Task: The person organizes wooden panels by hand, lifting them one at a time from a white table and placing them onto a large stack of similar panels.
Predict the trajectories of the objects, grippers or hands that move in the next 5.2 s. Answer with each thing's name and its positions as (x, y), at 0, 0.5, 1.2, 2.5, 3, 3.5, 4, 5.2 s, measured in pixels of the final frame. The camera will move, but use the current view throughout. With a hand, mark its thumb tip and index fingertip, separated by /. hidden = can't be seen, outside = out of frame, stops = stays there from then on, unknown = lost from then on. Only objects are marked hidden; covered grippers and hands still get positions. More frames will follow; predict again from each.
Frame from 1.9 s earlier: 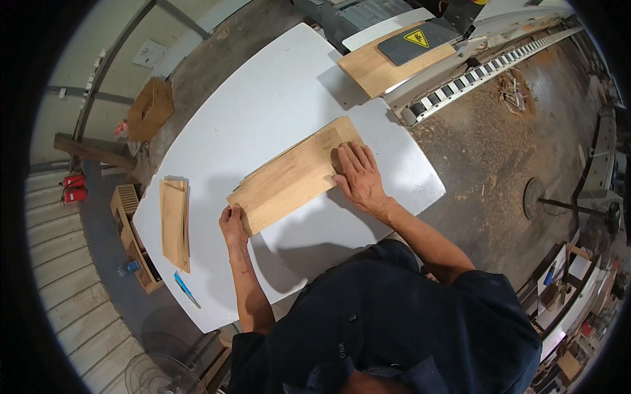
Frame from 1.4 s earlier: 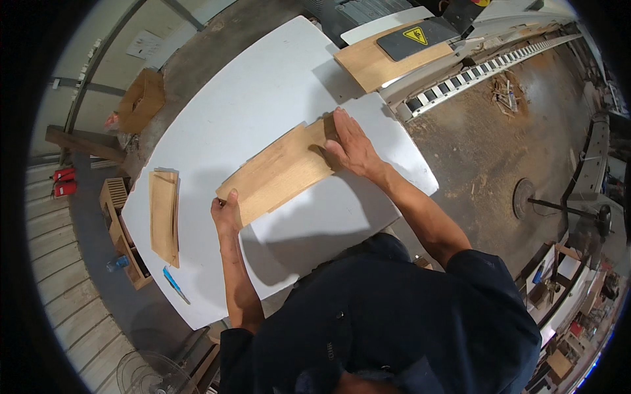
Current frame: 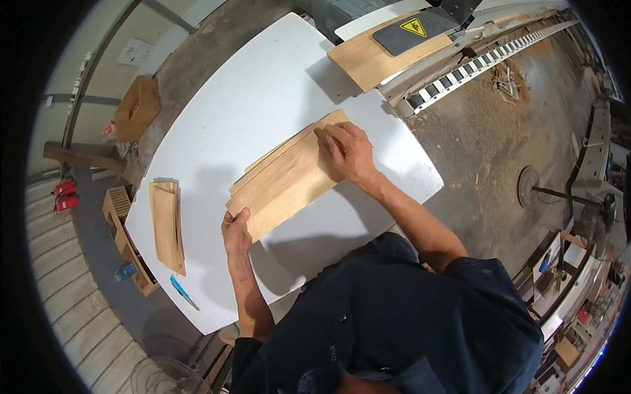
bundle of wooden panels: (289, 177) (293, 178) (298, 174) (294, 175) (294, 175) (284, 185) (298, 171) (298, 203)
light wooden panel: (377, 56) (377, 56) (353, 67) (304, 165) hidden hidden hidden hidden
light wooden panel: hidden hidden (452, 29) (387, 50) (300, 180) (288, 187) (297, 172) (295, 200)
left hand: (247, 211)/(241, 204) (240, 218)/(233, 211) (256, 200)/(247, 195) (290, 177)/(269, 157) (260, 196)/(255, 183) (270, 197)/(237, 192) (265, 178)/(265, 177) (264, 226)/(238, 202)
right hand: (328, 144)/(326, 134) (354, 120)/(361, 109) (360, 86)/(357, 91) (375, 75)/(371, 85) (297, 226)/(299, 229) (300, 144)/(315, 103) (329, 131)/(348, 128) (352, 185)/(353, 136)

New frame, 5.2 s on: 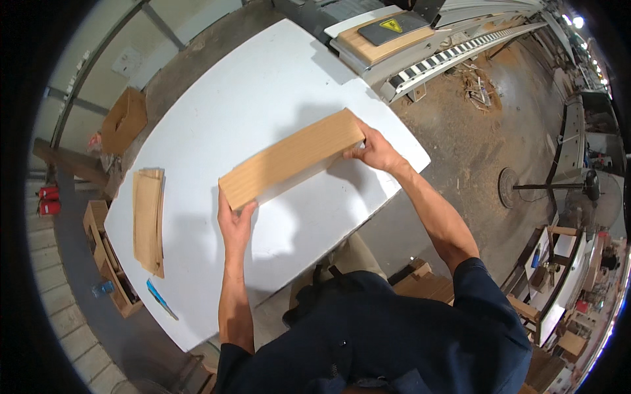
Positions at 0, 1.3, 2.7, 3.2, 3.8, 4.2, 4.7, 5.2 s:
bundle of wooden panels: (293, 163) outside hidden hidden hidden hidden hidden hidden
light wooden panel: (291, 157) outside hidden hidden hidden hidden hidden hidden
left hand: (253, 204)/(227, 179) outside unknown
right hand: (343, 158)/(343, 112) outside unknown

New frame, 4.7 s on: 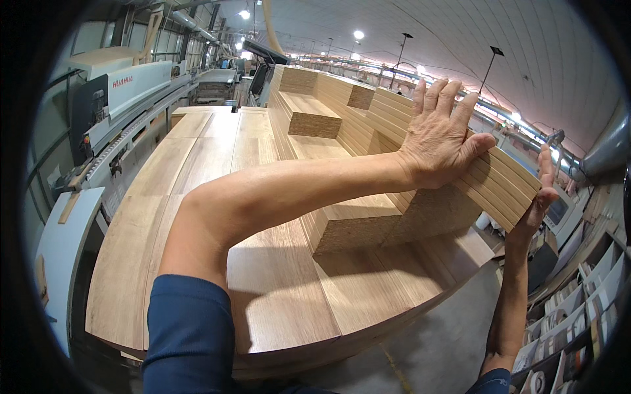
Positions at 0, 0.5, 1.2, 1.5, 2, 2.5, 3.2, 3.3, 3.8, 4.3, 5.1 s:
bundle of wooden panels: (463, 158) (419, 131) (416, 127) (421, 127) (439, 137) stops
left hand: (490, 147)/(467, 91) (426, 89)/(388, 80) unknown
right hand: (552, 200)/(541, 150) (496, 149)/(486, 119) (482, 140)/(480, 113) (491, 138)/(485, 113) (502, 133)/(496, 115) (526, 129)/(512, 123) (510, 145)/(487, 145) (506, 146)/(487, 145) (520, 156)/(496, 145) (519, 154)/(481, 144) (481, 134)/(470, 118)

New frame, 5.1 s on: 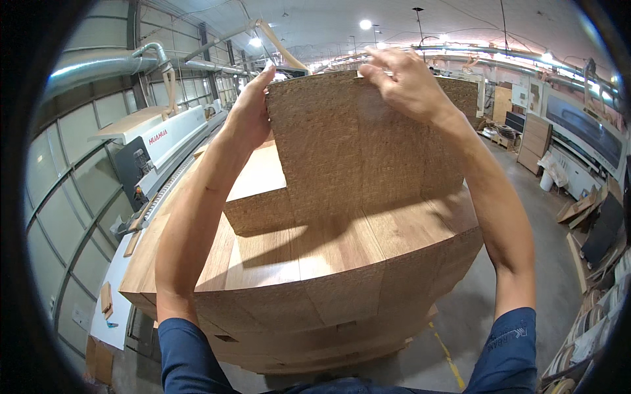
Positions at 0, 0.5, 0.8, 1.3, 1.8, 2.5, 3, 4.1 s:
light wooden panel: (314, 77) (282, 81) (221, 126) (255, 173) (264, 165) stops
left hand: (271, 67)/(293, 85) (249, 74)/(257, 82) (182, 142)/(197, 141) (237, 202)/(236, 181) (252, 199)/(247, 172) (265, 81)/(295, 93) (203, 79)/(220, 89) (165, 364)/(168, 361)
right hand: (362, 70)/(370, 59) (306, 81)/(308, 73) (239, 151)/(244, 136) (282, 198)/(283, 188) (295, 188)/(290, 175) (492, 71)/(475, 81) (518, 133)/(507, 119) (177, 385)/(177, 377)

